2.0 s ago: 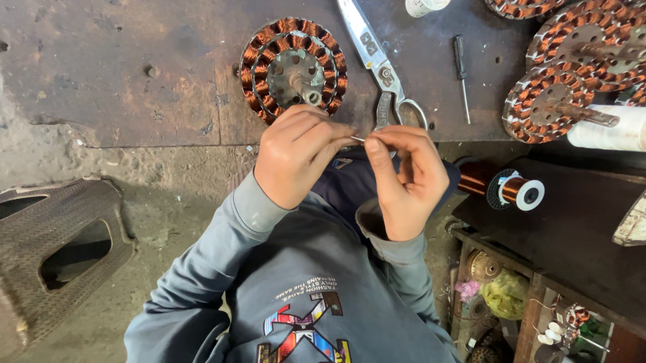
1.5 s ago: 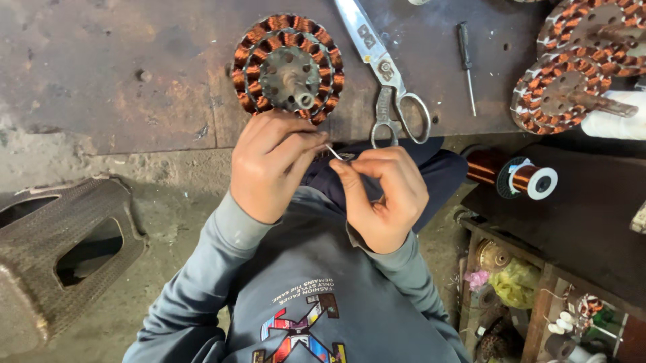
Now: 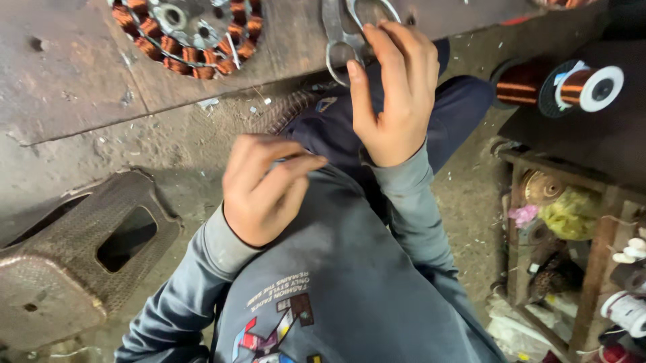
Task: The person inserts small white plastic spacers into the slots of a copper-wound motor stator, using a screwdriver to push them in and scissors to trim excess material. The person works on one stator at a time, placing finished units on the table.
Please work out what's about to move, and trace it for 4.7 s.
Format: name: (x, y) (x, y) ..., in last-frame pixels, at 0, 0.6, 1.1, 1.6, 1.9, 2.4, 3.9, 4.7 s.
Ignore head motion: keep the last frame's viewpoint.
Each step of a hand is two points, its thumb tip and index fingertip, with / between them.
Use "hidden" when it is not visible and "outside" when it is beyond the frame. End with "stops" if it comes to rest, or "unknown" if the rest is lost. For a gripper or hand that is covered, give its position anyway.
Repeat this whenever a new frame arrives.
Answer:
small flat white plastic spacer: hidden hidden hidden hidden (434, 181) (417, 194) (197, 176) (312, 144)
left hand: (293, 168)/(308, 157) (367, 158)/(361, 150) (389, 54)/(384, 49) (426, 47)/(422, 44) (428, 176)/(433, 172) (416, 193)/(422, 186) (145, 301)/(85, 302) outside
right hand: (358, 68)/(373, 37) (396, 166)/(403, 159) (419, 181)/(422, 178) (418, 176)/(420, 172) (430, 199)/(447, 185) (422, 201)/(428, 196) (267, 148)/(247, 136) (322, 161)/(328, 146)

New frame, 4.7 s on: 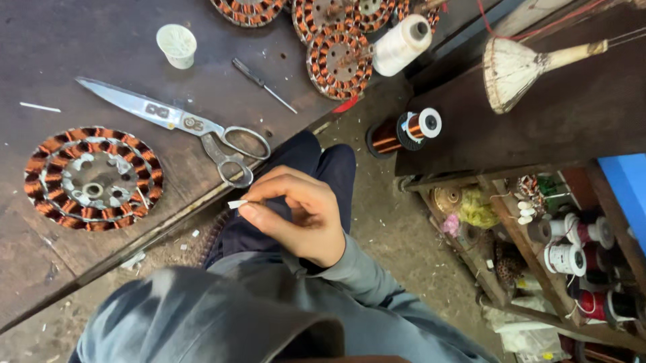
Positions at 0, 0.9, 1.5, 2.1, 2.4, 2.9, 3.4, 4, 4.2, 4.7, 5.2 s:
small flat white plastic spacer: (237, 204) (227, 201) (156, 203) (152, 207) (151, 209) (148, 212) (141, 224) (149, 215) (147, 216) (148, 214) (140, 216)
left hand: (353, 296)/(361, 272) (316, 257)/(310, 246) (184, 245)/(151, 246) (171, 239)/(177, 231) (173, 235)/(175, 227) (183, 241)/(180, 237) (162, 248)/(154, 238) (141, 272)/(115, 252) (176, 254)/(165, 237) (179, 243)/(166, 239) (183, 244)/(171, 243)
right hand: (249, 212)/(248, 200) (244, 210)/(243, 197) (169, 202)/(160, 195) (177, 209)/(153, 211) (184, 216)/(145, 214) (174, 210)/(150, 211) (175, 217)/(144, 216) (168, 208)/(142, 204) (166, 211)/(138, 206) (183, 218)/(144, 209) (153, 222)/(141, 209)

